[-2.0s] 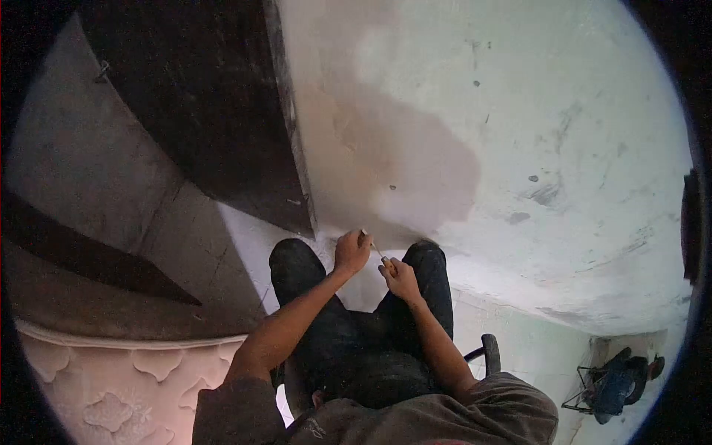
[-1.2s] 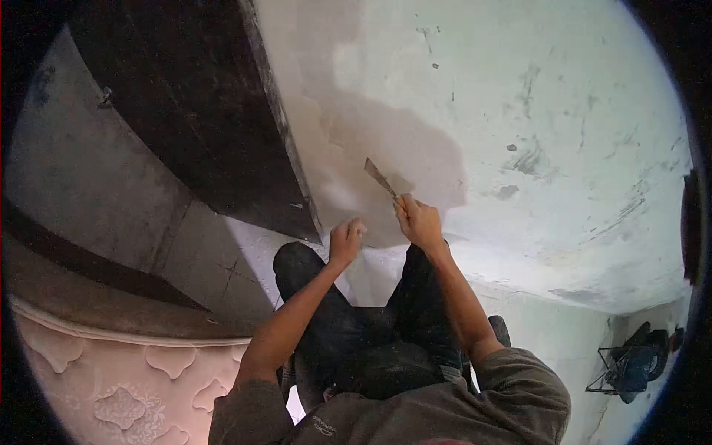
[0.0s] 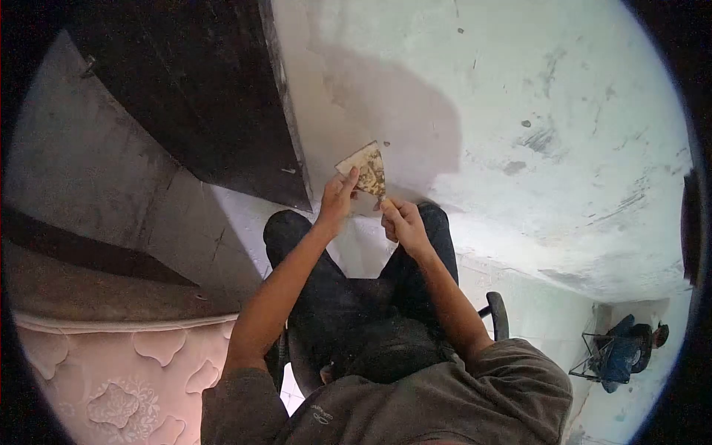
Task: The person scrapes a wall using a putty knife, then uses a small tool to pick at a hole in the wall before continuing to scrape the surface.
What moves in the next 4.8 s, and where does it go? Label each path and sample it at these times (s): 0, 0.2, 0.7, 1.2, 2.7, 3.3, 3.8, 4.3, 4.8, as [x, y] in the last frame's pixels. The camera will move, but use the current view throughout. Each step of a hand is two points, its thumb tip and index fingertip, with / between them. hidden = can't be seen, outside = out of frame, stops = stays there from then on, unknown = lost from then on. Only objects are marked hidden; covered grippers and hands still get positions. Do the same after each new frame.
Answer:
putty knife with orange wooden handle: [375, 189] [378, 192] [386, 204] [508, 165] [489, 198] [490, 201] [499, 205] [635, 193] [664, 184]
left hand: [356, 168]/[365, 173] [359, 170]/[367, 179] [374, 181]/[380, 184] [380, 192]/[387, 192] [434, 216]/[444, 219] [437, 217]/[440, 223] [444, 225]/[447, 229] [440, 213]/[449, 211] [439, 217]/[446, 217]
right hand: [385, 204]/[378, 213] [384, 208]/[378, 218] [382, 212]/[379, 221] [515, 169]/[505, 165] [501, 189]/[494, 209] [508, 196]/[498, 212] [513, 201]/[508, 219] [636, 194]/[623, 198] [663, 180]/[648, 185]

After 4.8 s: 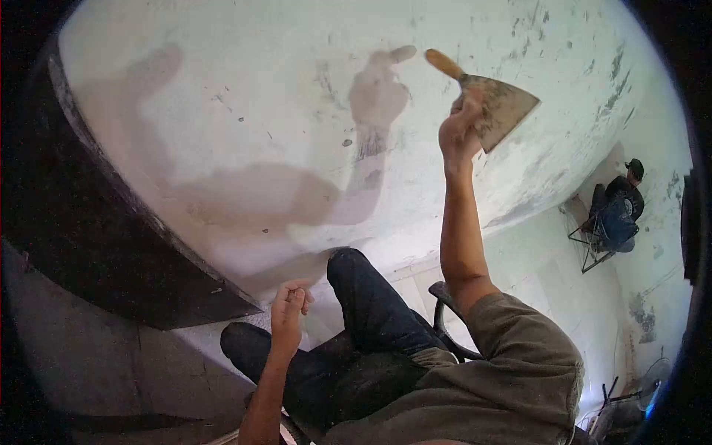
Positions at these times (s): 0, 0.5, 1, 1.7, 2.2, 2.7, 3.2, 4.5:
putty knife with orange wooden handle: [478, 91] [471, 87] [470, 84] [352, 211] [462, 75] [361, 209] [341, 237] [350, 207]
left hand: [299, 290]/[308, 284] [299, 289]/[309, 285] [300, 288]/[309, 284] [293, 298]/[307, 283] [294, 297]/[303, 284] [292, 296]/[299, 280] [296, 288]/[313, 283] [341, 301]/[340, 319]
right hand: [474, 90]/[462, 112] [467, 91]/[452, 102] [462, 82]/[455, 94] [363, 202]/[364, 219] [456, 74]/[448, 83] [371, 187]/[370, 208] [348, 227]/[355, 246] [349, 212]/[347, 235]

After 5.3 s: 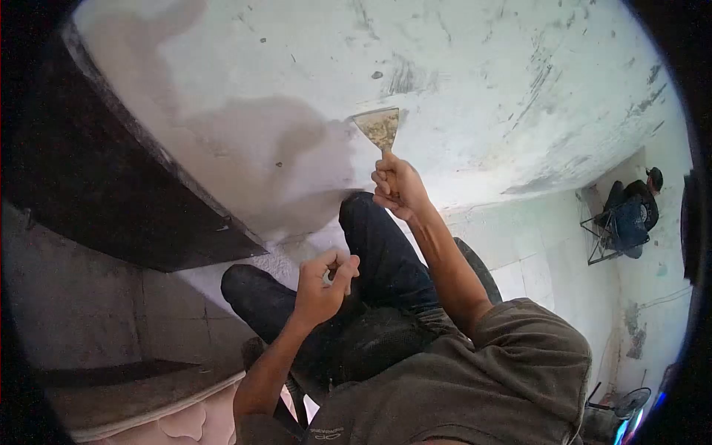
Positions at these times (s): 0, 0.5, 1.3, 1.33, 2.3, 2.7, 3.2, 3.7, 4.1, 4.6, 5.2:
putty knife with orange wooden handle: [385, 145] [342, 209] [350, 219] [350, 219] [325, 212] [323, 188] [301, 173] [301, 169] [301, 173] [303, 169] [299, 174]
left hand: [355, 258]/[351, 275] [320, 226]/[326, 226] [349, 247]/[350, 252] [349, 247]/[349, 252] [334, 236]/[340, 242] [317, 238]/[313, 243] [294, 233]/[290, 237] [297, 233]/[294, 237] stops
right hand: [380, 157]/[387, 170] [350, 243]/[360, 254] [360, 182]/[349, 198] [360, 184]/[351, 201] [322, 217]/[316, 220] [325, 194]/[323, 198] [306, 184]/[308, 179] stops

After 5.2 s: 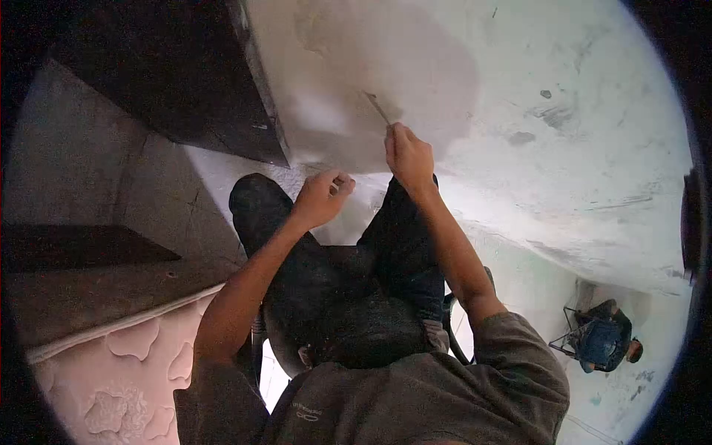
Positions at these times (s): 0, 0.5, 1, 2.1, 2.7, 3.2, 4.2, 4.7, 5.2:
putty knife with orange wooden handle: [387, 121] [380, 144] [386, 161] [393, 129] [392, 125] [390, 120] [391, 128] [392, 124] [393, 123]
left hand: [355, 185]/[348, 184] [353, 171]/[348, 168] [360, 134]/[367, 137] [336, 120]/[332, 85] [327, 130]/[330, 93] stops
right hand: [388, 135]/[393, 131] [382, 153]/[387, 151] [391, 181]/[394, 180] [401, 145]/[408, 138] [397, 143]/[403, 134] [394, 137]/[401, 132] [395, 144]/[400, 139] stops

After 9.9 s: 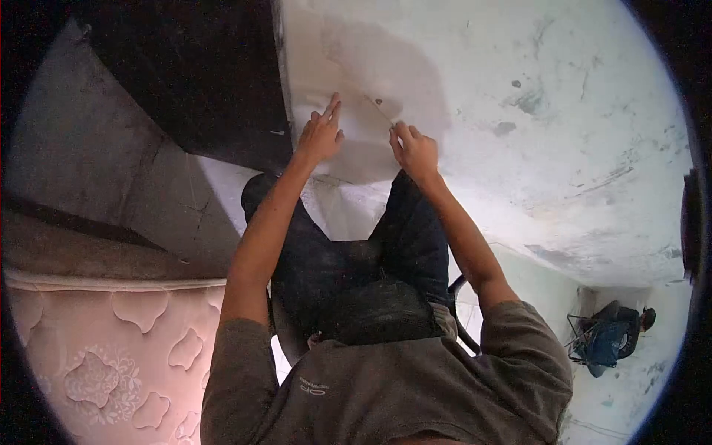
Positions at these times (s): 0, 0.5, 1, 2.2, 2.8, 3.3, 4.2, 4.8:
putty knife with orange wooden handle: [387, 120] [384, 121] [389, 120] [389, 111] [386, 102] [383, 106] stops
right hand: [393, 131]/[399, 129] [393, 134]/[400, 131] [395, 133]/[401, 131] [393, 128]/[401, 125] [389, 118]/[397, 117] [389, 121]/[394, 118] stops

